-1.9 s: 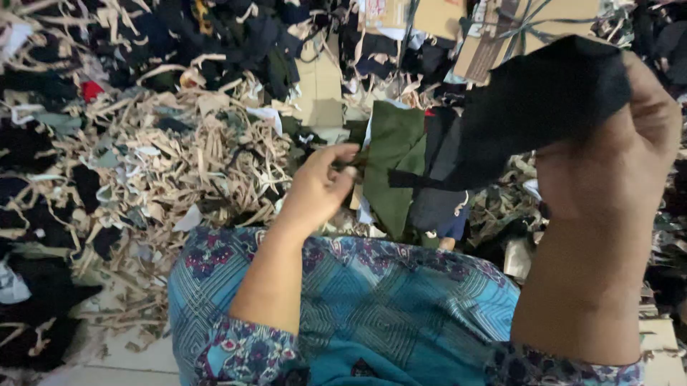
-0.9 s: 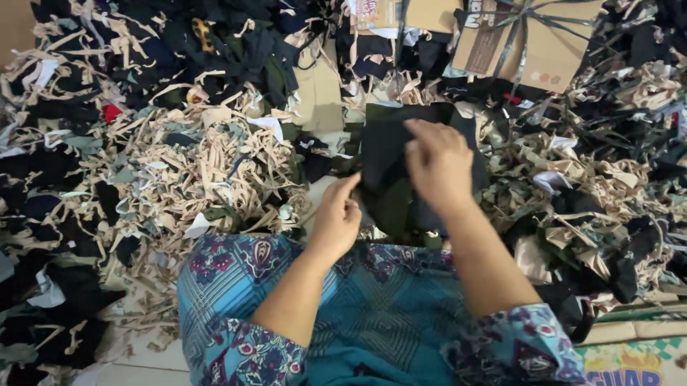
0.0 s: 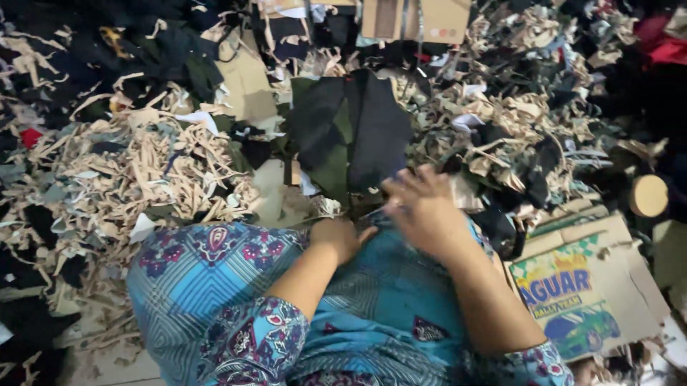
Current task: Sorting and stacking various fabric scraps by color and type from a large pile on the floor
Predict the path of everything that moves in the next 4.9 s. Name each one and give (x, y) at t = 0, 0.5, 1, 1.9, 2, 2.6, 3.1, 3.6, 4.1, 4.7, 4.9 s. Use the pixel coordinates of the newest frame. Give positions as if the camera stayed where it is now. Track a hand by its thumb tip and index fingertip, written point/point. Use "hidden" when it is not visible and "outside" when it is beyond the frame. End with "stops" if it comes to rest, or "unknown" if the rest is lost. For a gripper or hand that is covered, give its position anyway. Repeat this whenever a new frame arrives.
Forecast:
wide charcoal fabric piece: hidden hidden hidden (428, 267) (430, 279) (343, 162) (348, 163) (346, 153) stops
bundle of lavender fabric strips: hidden (507, 199) (523, 204) (503, 188) (503, 188) (503, 188) (503, 188) (503, 188) (503, 188) (549, 182) (540, 182)
small black fabric piece: hidden hidden hidden hidden hidden hidden hidden hidden (540, 145) (649, 137) (640, 131)
left hand: (376, 231)/(343, 244) (390, 259)/(344, 262) (472, 179)/(459, 149) (481, 239)/(466, 241) (438, 287)/(422, 271) (296, 156)/(289, 150) (288, 166)/(276, 157) (333, 122)/(332, 98) (338, 127)/(338, 99) (429, 180)/(444, 160) (471, 186)/(481, 167)
right hand: (389, 210)/(386, 185) (534, 200)/(546, 187) (559, 224)/(566, 200) (455, 258)/(459, 201) (429, 270)/(424, 252) (382, 156)/(386, 149) (392, 154)/(400, 136) (341, 124)/(339, 97) (352, 133)/(352, 107) (659, 158)/outside (652, 155)/(679, 130)

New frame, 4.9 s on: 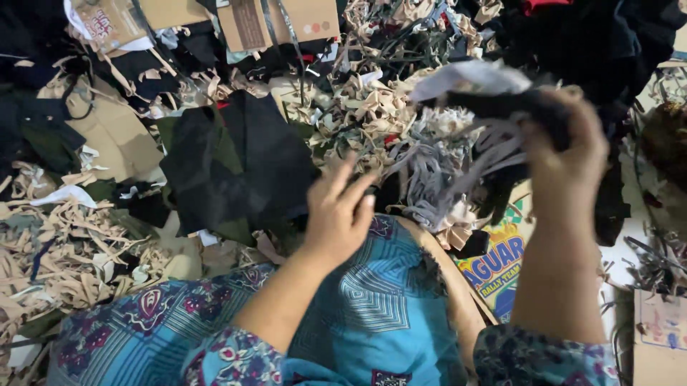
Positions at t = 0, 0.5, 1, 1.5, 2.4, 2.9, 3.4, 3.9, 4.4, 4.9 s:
small black fabric piece: (510, 105) (432, 175) (455, 118) (380, 141) (165, 128) (150, 125) (134, 122) (117, 119) stops
long navy fabric piece: hidden (453, 148) (527, 140) (595, 130) (327, 115) (182, 127) (153, 124) (120, 119) (98, 126) (0, 125)
dark blue fabric piece with clinging scraps: hidden hidden hidden hidden (348, 165) (202, 174) (196, 167) (240, 158) (210, 160) (177, 166)
left hand: (371, 198)/(377, 174) (421, 176)/(419, 142) (473, 131)/(457, 114) (352, 131)/(386, 129) (145, 136)/(124, 116) (145, 162)/(150, 146) (158, 144)/(161, 148) (232, 183)/(215, 158) (184, 163)/(191, 158) (122, 147)/(136, 145)
right hand: (528, 124)/(543, 96) (468, 174)/(472, 155) (556, 146)/(566, 136) (650, 176)/(633, 145) (374, 138)/(373, 124) (267, 120)/(254, 119) (247, 144)/(249, 139) (251, 102)/(253, 100) (259, 167)/(277, 170) (263, 140)/(265, 133)

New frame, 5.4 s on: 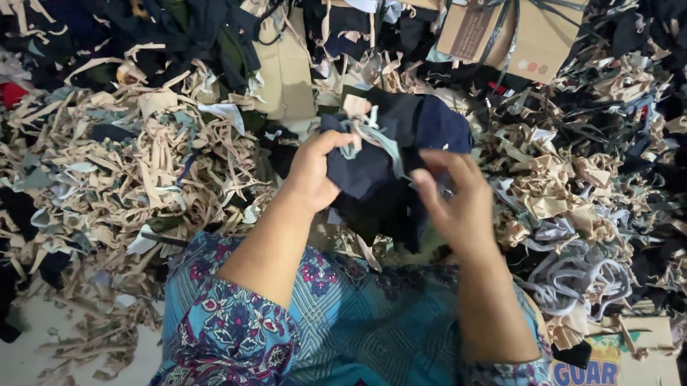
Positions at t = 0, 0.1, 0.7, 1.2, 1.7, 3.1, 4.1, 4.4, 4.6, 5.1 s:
bundle of lavender fabric strips: (580, 277) (580, 277) (580, 277) (580, 277) (580, 277) (580, 277) outside (617, 272) (541, 262) (464, 232)
dark blue fabric piece with clinging scraps: (365, 163) (371, 167) (387, 148) (392, 139) stops
olive green fabric scrap: hidden hidden hidden hidden (465, 229) hidden (385, 208) stops
left hand: (354, 139)/(353, 132) (364, 143)/(367, 138) (352, 136)/(352, 128) (354, 204)/(349, 187) (379, 212)/(385, 202) (426, 200)/(438, 164) (637, 269)/(658, 207) outside (562, 256)/(525, 217) (496, 234)/(491, 195)
right hand: (416, 173)/(423, 154) (385, 181)/(412, 130) (461, 163)/(457, 151) (436, 239)/(441, 232) (491, 239)/(485, 228) (425, 200)/(435, 159) outside (581, 277)/(617, 251) (547, 289)/(587, 242) (596, 244)/(593, 230)

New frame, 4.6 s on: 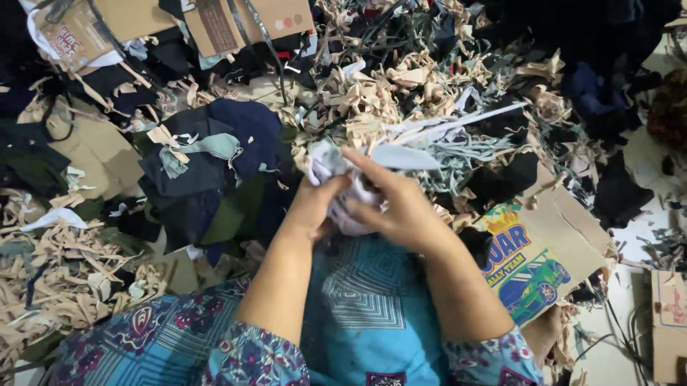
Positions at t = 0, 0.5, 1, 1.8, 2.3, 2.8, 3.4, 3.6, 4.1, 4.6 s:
bundle of lavender fabric strips: (343, 188) (253, 204) (201, 266) (226, 275) (78, 158) (180, 172) (186, 168) (195, 166) (184, 165) (182, 170)
left hand: (359, 172)/(337, 154) (267, 192)/(262, 158) (172, 244)/(191, 203) (216, 279)/(234, 236) (3, 149)/(52, 112) (139, 189)/(129, 158) (137, 173)/(121, 142) (127, 177)/(106, 146) (147, 174)/(132, 145) (183, 220)/(178, 213)
right hand: (349, 209)/(342, 152) (384, 144)/(378, 133) (317, 242)/(294, 218) (263, 257)/(229, 224) (149, 110)/(117, 53) (203, 172)/(188, 136) (225, 128)/(216, 115) (231, 131)/(227, 107) (214, 146)/(189, 124) (226, 206)/(215, 193)

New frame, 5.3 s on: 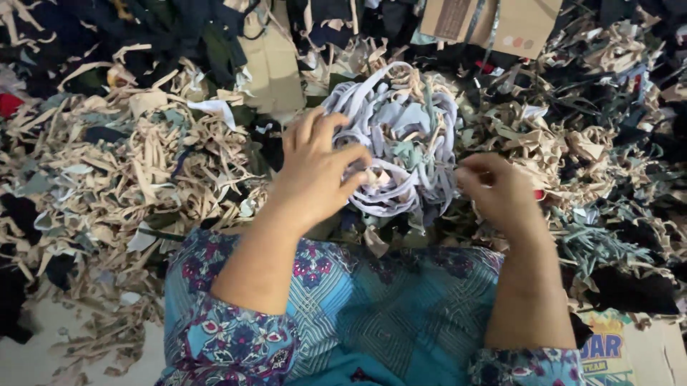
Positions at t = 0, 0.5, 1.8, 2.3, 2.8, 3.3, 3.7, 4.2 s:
small clump of mixed scraps: hidden hidden hidden hidden hidden (404, 271) (482, 232) hidden
bunch of grey-green strips: (593, 247) (593, 247) (593, 247) (593, 247) (593, 247) (593, 247) (593, 247) (535, 255)
left hand: (361, 182)/(363, 166) (349, 145)/(357, 132) (377, 134)/(375, 105) (395, 199)/(385, 200) (357, 247)/(355, 245) (379, 268)/(386, 262) (387, 266)/(371, 258) (517, 256)/(529, 249)
right hand: (456, 179)/(461, 165) (442, 181)/(450, 176) (384, 142)/(387, 108) (394, 189)/(396, 151) (380, 242)/(382, 243) (412, 269)/(405, 252) (521, 242)/(516, 220) (584, 268)/(581, 246)

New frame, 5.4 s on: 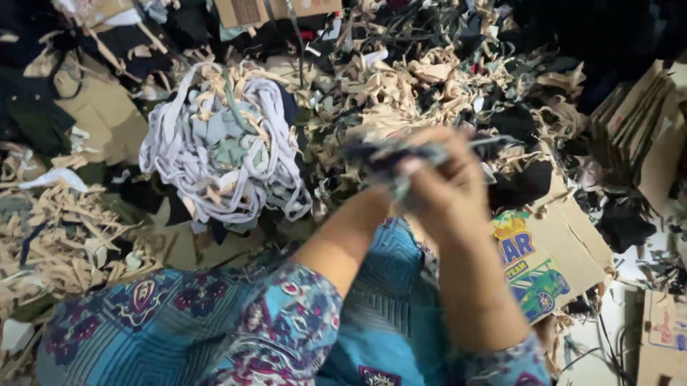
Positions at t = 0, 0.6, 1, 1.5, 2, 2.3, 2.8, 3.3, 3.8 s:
bunch of grey-green strips: (408, 159) (386, 167) (445, 177) hidden hidden hidden hidden hidden hidden
white fabric scrap: hidden hidden hidden (442, 58) (358, 139) (381, 145) (397, 150) (448, 174) (448, 174)
black angular fabric scrap: hidden (468, 152) (471, 155) (486, 117) (393, 174) (443, 150) (489, 159) (214, 178) (110, 143)
left hand: (412, 169)/(409, 153) (352, 169)/(365, 139) (436, 196)/(446, 157) (422, 99)/(469, 93) (377, 165)/(380, 151) (402, 148)/(395, 156) (411, 144)/(407, 137) (217, 158)/(209, 204) (136, 173)/(123, 113)
right hand: (406, 164)/(405, 151) (414, 177)/(407, 148) (466, 168)/(469, 152) (530, 135)/(521, 99) (454, 164)/(448, 149) (466, 141)/(465, 126) (530, 154)/(516, 143) (356, 192)/(342, 159) (142, 131)/(146, 120)

